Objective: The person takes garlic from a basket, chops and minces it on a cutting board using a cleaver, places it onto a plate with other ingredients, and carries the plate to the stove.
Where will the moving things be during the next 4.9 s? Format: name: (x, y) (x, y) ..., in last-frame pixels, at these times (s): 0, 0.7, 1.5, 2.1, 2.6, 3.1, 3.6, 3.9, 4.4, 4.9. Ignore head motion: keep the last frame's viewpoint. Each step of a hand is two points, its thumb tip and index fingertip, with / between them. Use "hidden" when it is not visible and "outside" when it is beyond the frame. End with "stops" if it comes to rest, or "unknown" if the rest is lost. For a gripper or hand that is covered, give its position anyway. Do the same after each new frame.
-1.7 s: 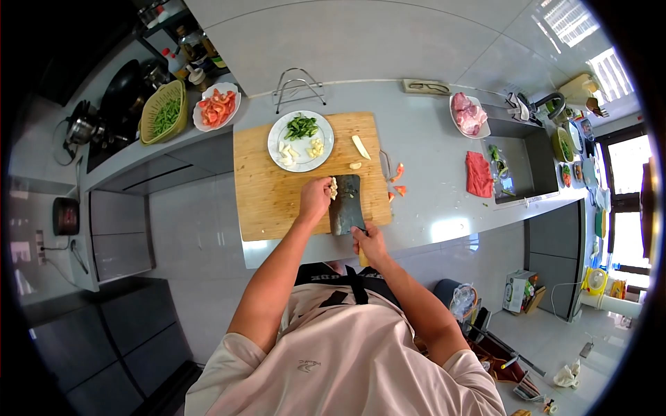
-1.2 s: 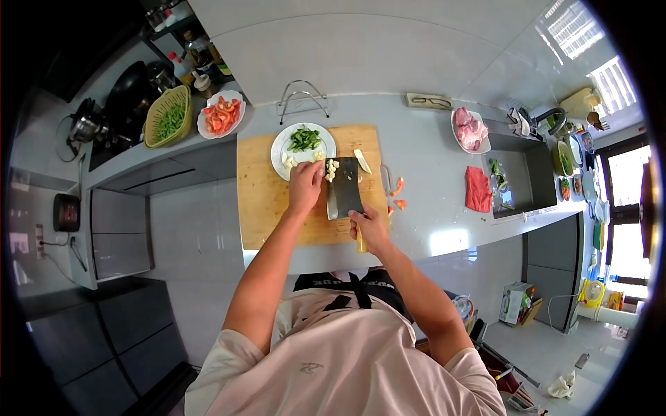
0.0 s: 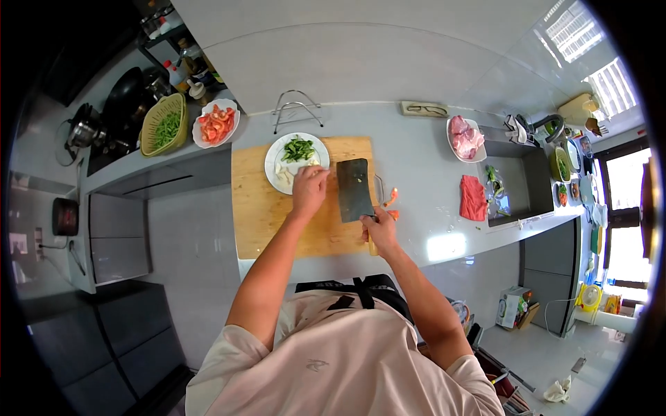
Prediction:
cleaver with wooden handle: (356, 196) (373, 213) (362, 219) (358, 218) (358, 218) (364, 224) (371, 219) (363, 220) (357, 221) (353, 222)
left hand: (324, 179)/(327, 174) (344, 204)/(344, 199) (330, 218)/(334, 211) (329, 217)/(333, 211) (313, 209)/(327, 200) (316, 210)/(338, 207) (334, 214)/(338, 206) (337, 214)/(335, 206) (332, 215)/(334, 209) (332, 216)/(334, 211)
right hand: (362, 217)/(363, 218) (382, 234)/(383, 229) (382, 237)/(384, 232) (379, 231)/(383, 229) (391, 233)/(384, 224) (395, 235)/(386, 227) (388, 241)/(389, 230) (379, 243)/(379, 232) (375, 243)/(377, 236) (374, 246)/(374, 239)

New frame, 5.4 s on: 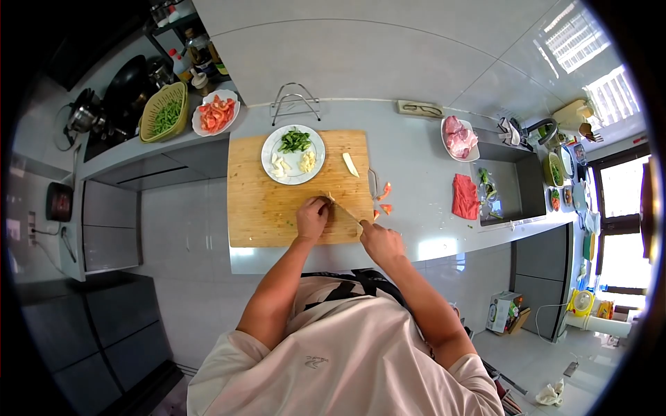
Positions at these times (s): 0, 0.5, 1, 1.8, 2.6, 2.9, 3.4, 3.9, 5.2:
left hand: (325, 206)/(327, 200) (325, 205)/(326, 201) (324, 206)/(326, 201) (323, 205)/(324, 201) (323, 205)/(325, 201) (324, 204)/(326, 200) (328, 203)/(328, 199) (325, 204)/(328, 200) (308, 196)/(309, 192)

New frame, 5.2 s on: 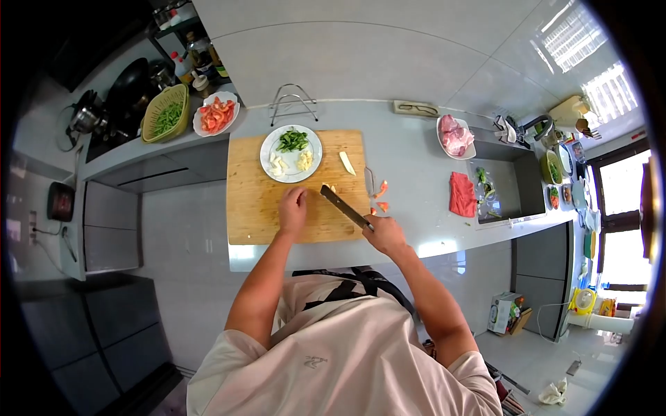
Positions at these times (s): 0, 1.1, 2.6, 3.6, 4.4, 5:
cleaver with wooden handle: (348, 208) (358, 210) (344, 213) (327, 178) (347, 179) (341, 195)
left hand: (305, 193)/(306, 189) (341, 192)/(338, 189) (321, 198)/(325, 187) (319, 160)/(318, 150) (297, 159)/(301, 151) (278, 184)/(278, 175)
right hand: (366, 230)/(368, 224) (387, 229)/(372, 218) (350, 230)/(351, 237) (333, 192)/(333, 196) (357, 203)/(356, 201) (350, 226)/(344, 216)

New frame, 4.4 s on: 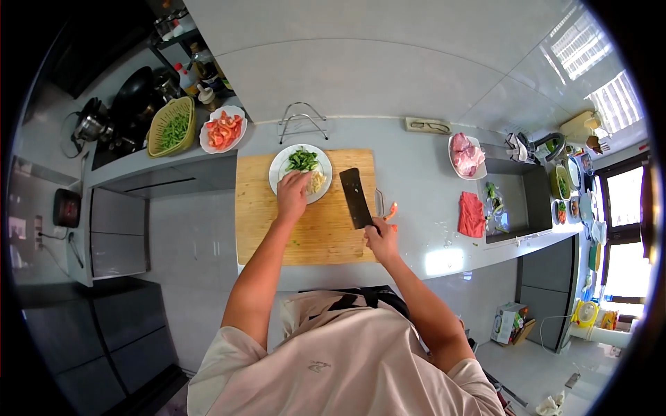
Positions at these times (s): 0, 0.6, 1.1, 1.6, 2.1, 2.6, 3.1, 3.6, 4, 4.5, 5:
cleaver with wooden handle: (357, 202) (351, 217) (347, 223) stops
white plate of chopped aromatics: (301, 172) (301, 172) (301, 172) (300, 175) (307, 177) (365, 157) (327, 154) (192, 210) (137, 233) (103, 214) (91, 187)
left hand: (307, 183)/(311, 175) (287, 208)/(288, 199) (271, 195)/(269, 196) (273, 190)/(274, 184) (276, 190)/(279, 184) (331, 162)/(333, 156) (296, 172)/(298, 167) (177, 230)/(175, 223) (131, 252)/(130, 246) (100, 233)/(100, 229) (87, 204)/(88, 198)
right hand: (367, 229)/(366, 226) (359, 251)/(354, 241) (340, 201)/(339, 196) (333, 176)/(332, 174) (340, 187)/(339, 182) (396, 172)/(393, 168) (364, 159)/(363, 154) (223, 206)/(223, 201) (154, 224)/(155, 220) (113, 206)/(115, 203) (99, 180)/(101, 177)

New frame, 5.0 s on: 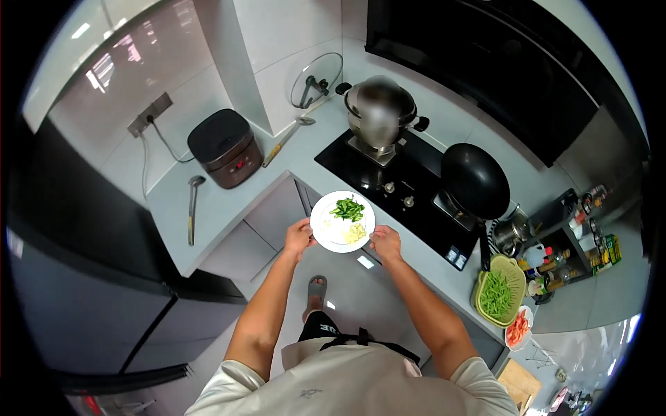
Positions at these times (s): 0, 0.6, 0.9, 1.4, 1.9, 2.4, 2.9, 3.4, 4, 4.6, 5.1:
white plate of chopped aromatics: (342, 222) (330, 164) (333, 161) (335, 161) (335, 161) (335, 161) (335, 161) (335, 161) (335, 161) hidden hidden
left hand: (310, 229)/(314, 220) (302, 167)/(311, 160) (307, 160)/(314, 157) (327, 180)/(335, 172) (424, 349)/(435, 350) outside outside outside/(511, 414) (524, 395)/(527, 391) unknown
right hand: (371, 235)/(372, 231) (349, 179)/(351, 178) (351, 175)/(354, 174) (366, 208)/(368, 201) (413, 387)/(420, 383) outside outside outside (525, 408)/(526, 407) unknown

